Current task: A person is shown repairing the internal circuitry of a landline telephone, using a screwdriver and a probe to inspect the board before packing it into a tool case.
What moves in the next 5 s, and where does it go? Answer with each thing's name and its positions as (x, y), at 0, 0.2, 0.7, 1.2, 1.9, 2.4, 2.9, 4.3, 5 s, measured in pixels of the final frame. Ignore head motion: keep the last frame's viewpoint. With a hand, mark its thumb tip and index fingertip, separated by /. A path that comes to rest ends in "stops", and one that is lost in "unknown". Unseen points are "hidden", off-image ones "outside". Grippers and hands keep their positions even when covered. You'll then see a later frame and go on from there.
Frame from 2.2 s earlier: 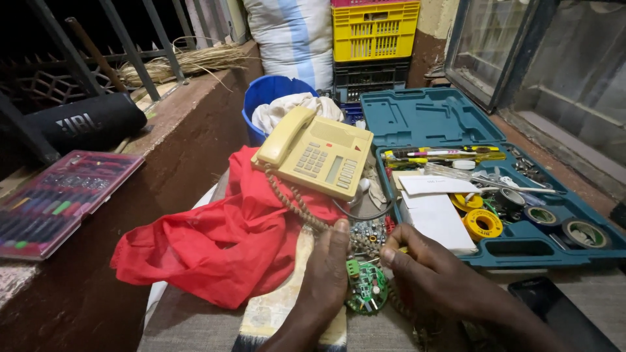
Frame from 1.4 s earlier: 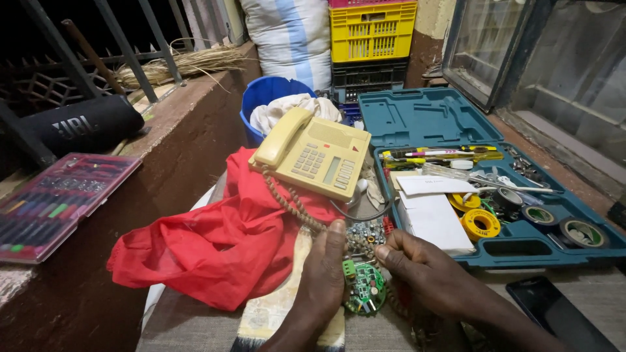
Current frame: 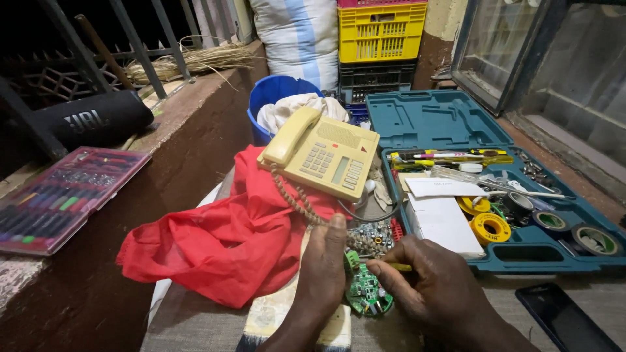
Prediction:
left hand: (335, 220)/(347, 243) (340, 221)/(347, 237) (341, 224)/(347, 245) (327, 222)/(353, 249) (336, 220)/(351, 246) (341, 224)/(349, 244) (333, 220)/(353, 241) (335, 224)/(356, 250) (335, 226)/(358, 249)
right hand: (375, 274)/(390, 278) (371, 281)/(384, 278) (370, 282)/(381, 277) (389, 259)/(391, 267) (382, 271)/(390, 272) (375, 278)/(385, 277) (387, 266)/(390, 267) (388, 274)/(389, 266) (387, 267)/(392, 272)

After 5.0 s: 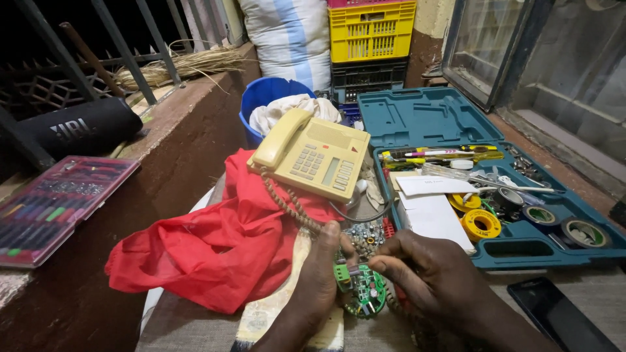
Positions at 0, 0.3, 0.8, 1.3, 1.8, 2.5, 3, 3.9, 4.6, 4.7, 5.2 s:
round green circuit board with green terminal block: (341, 272) (343, 273) (341, 270) (342, 273) (345, 275) (345, 274) (349, 275) (346, 274) (347, 275) (347, 274) (327, 247)
small yellow-handled screwdriver: (376, 265) (373, 263) (376, 261) (382, 260) (377, 262) (376, 263) (377, 262) (379, 260) (377, 262) (377, 260) (391, 244)
left hand: (325, 227)/(349, 250) (325, 228)/(348, 253) (324, 226)/(346, 249) (328, 231)/(349, 254) (329, 231)/(349, 256) (329, 232)/(349, 255) (335, 233)/(352, 253) (331, 231)/(349, 251) (332, 234)/(344, 253) (333, 235)/(345, 250) (290, 222)/(323, 227)
right hand: (378, 267)/(384, 271) (374, 258)/(388, 273) (380, 260)/(385, 276) (381, 262)/(382, 265) (377, 251)/(394, 272) (380, 252)/(382, 280) (384, 247)/(392, 270) (385, 251)/(385, 268) (381, 249)/(390, 270) (380, 248)/(388, 270) (399, 231)/(399, 250)

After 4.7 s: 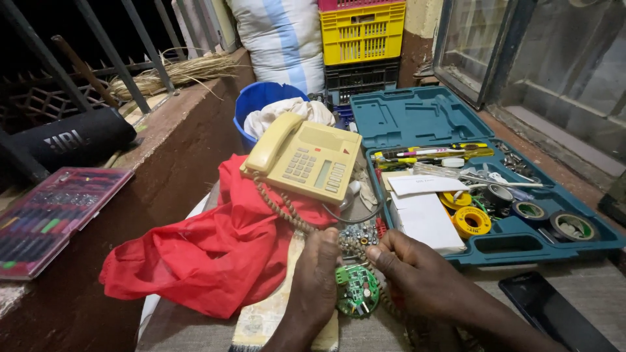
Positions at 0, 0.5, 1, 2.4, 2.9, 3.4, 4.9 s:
round green circuit board with green terminal block: (341, 276) (322, 249) (320, 248) (367, 231) (382, 213) (402, 194) (342, 234)
small yellow-handled screwdriver: (372, 261) (385, 245) (384, 260) (400, 253) (415, 238) (436, 220) hidden
beige coiled telephone cord: (302, 226) (302, 226) (302, 226) (302, 226) (302, 226) (337, 243) (307, 228)
left hand: (326, 237)/(339, 252) (284, 225)/(318, 230) (282, 225)/(320, 227) unknown
right hand: (374, 249)/(383, 270) (392, 231)/(393, 250) (375, 256)/(373, 253) (385, 253)/(382, 236) (395, 234)/(393, 216) (413, 217)/(410, 202) (404, 242)/(385, 223)

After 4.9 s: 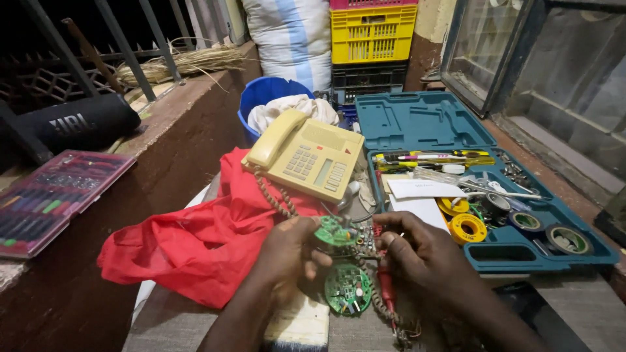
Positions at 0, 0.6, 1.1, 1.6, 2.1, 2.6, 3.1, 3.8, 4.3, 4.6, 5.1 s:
round green circuit board with green terminal block: (332, 232) (344, 238) (346, 239) (336, 233) (346, 263) (345, 282) (346, 288) (356, 275) (320, 258) (227, 269) hidden
round green circuit board: (347, 289) (347, 289) (347, 289) (347, 289) (347, 289) (345, 301) (346, 301) (352, 286) (316, 270) (223, 282) hidden
red cloth bag: (203, 242) (203, 242) (203, 242) (203, 242) (203, 242) (203, 242) (203, 242) (203, 242) (224, 240) (222, 235) (204, 221)
left hand: (313, 221)/(323, 225) (326, 232)/(338, 225) (333, 230)/(344, 231) (318, 232)/(329, 216) (327, 260)/(340, 241) (329, 278)/(345, 260) (301, 242)/(304, 233) (251, 327)/(255, 318) (194, 240)/(181, 203) (193, 224)/(193, 216) (211, 229)/(211, 219)
right hand: (391, 242)/(374, 223) (362, 253)/(356, 228) (364, 253)/(359, 230) (382, 239)/(368, 204) (392, 245)/(366, 238) (354, 322)/(327, 244) (354, 332)/(339, 272) (358, 309)/(344, 262) (316, 306)/(301, 247) (220, 313)/(219, 265) (214, 254)/(232, 252)

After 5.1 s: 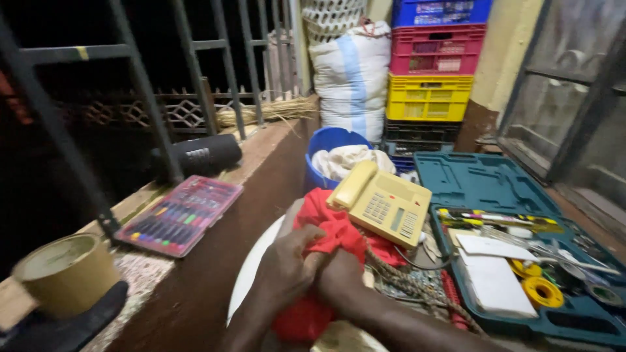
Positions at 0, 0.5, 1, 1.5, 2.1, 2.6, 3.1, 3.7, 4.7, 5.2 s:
red cloth bag: (323, 244) (327, 256) (323, 277) stops
beige coiled telephone cord: (401, 281) (401, 281) (419, 287) (433, 296) (331, 265) stops
rectangular grey-green circuit board: (409, 285) (409, 285) (409, 285) (409, 285) (409, 285) (409, 285) (409, 285) (425, 281) (424, 302) (434, 273)
left hand: (327, 252)/(325, 244) (296, 253)/(296, 245) (409, 293)/(426, 277) (444, 316)/(448, 308) (325, 249)/(305, 215) (428, 314)/(426, 307) (412, 309)/(409, 290) (428, 311)/(411, 273) (427, 340)/(411, 276) (414, 257)/(391, 223)
right hand: (308, 275)/(318, 276) (331, 293)/(314, 279) (468, 275)/(464, 273) (496, 267)/(488, 260) (465, 285)/(461, 287) (471, 284)/(469, 281) (460, 300)/(458, 301) (454, 294)/(459, 311) (462, 280)/(470, 310) (471, 278)/(453, 280)

